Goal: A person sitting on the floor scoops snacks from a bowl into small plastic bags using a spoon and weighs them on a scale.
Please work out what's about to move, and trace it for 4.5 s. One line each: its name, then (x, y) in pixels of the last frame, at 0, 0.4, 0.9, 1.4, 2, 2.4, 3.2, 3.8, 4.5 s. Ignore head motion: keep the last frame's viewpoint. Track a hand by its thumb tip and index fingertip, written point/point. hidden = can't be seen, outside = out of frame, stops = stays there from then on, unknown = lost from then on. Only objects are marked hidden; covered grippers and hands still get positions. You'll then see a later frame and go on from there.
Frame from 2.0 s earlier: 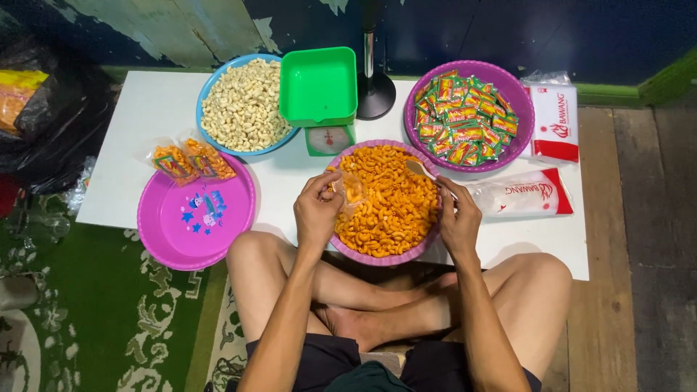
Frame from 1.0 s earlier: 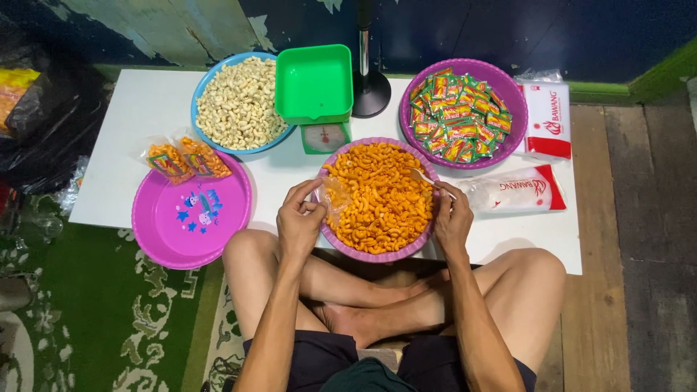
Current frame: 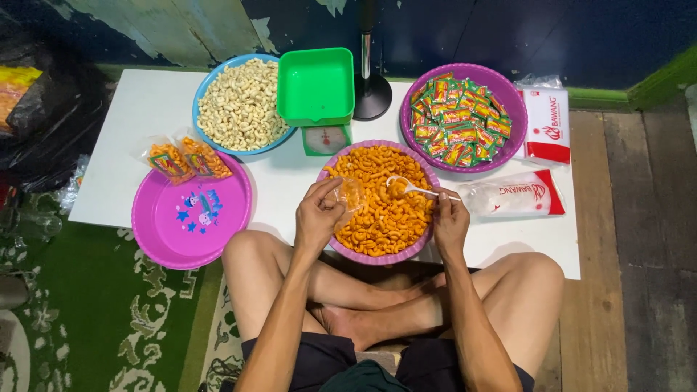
small clear plastic bag: (350, 196) (358, 194) (357, 196) (356, 195) (336, 200) (339, 205) stops
white plastic spoon: (420, 191) (426, 186) (379, 197) (379, 197) (436, 190) (436, 194) (429, 194) (435, 197) (424, 197)
left hand: (340, 209)/(341, 180) (350, 205)/(348, 177) (358, 203)/(357, 175) (352, 202)/(348, 174) (328, 218)/(322, 185) (330, 224)/(325, 191) stops
right hand: (442, 194)/(431, 190) (452, 189)/(439, 185) (391, 207)/(381, 199) (392, 211)/(383, 200) (445, 197)/(437, 188) (443, 201)/(434, 195) (442, 202)/(431, 198) (450, 200)/(440, 197) (439, 204)/(427, 200)

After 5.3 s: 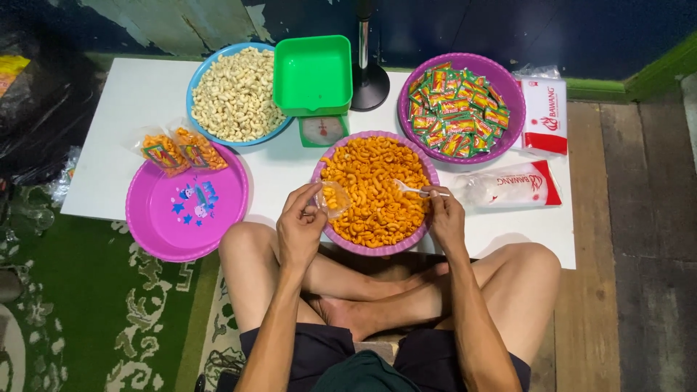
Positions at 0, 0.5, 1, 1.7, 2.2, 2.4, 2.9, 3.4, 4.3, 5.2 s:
small clear plastic bag: (333, 198) (328, 195) (347, 187) (350, 185) (337, 206) (339, 207) (337, 208) (334, 209) stops
white plastic spoon: (419, 191) (421, 188) (429, 181) (406, 175) (420, 145) (407, 146) (410, 147) (390, 145) (367, 151) (344, 164)
left hand: (323, 213)/(321, 185) (319, 212)/(317, 183) (339, 200)/(337, 173) (345, 199)/(342, 171) (331, 221)/(327, 192) (332, 226)/(329, 196) (330, 226)/(327, 196) (328, 226)/(325, 196) (332, 226)/(327, 198) (327, 230)/(323, 200)
right hand: (434, 193)/(421, 190) (440, 189)/(428, 185) (455, 181)/(443, 179) (430, 186)/(416, 175) (436, 154)/(427, 143) (422, 149)/(412, 141) (426, 150)/(415, 145) (396, 148)/(387, 145) (381, 156)/(371, 153) (358, 172)/(348, 166)

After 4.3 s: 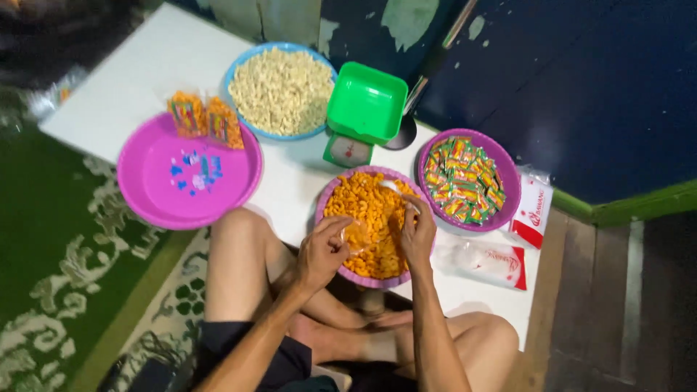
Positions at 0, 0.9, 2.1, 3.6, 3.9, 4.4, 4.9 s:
small clear plastic bag: (355, 236) (354, 238) (349, 237) (368, 228) (375, 225) (375, 225) (381, 222)
white plastic spoon: (400, 194) (372, 196) (429, 209) (433, 242) stops
left hand: (347, 249)/(352, 222) (342, 253)/(349, 223) (338, 252)/(343, 222) (356, 239)/(362, 212) (364, 236)/(371, 210) (362, 236)/(370, 209) (368, 231)/(379, 207)
right hand: (412, 203)/(402, 196) (383, 208)/(375, 199) (438, 227)/(432, 213) (445, 251)/(436, 244) stops

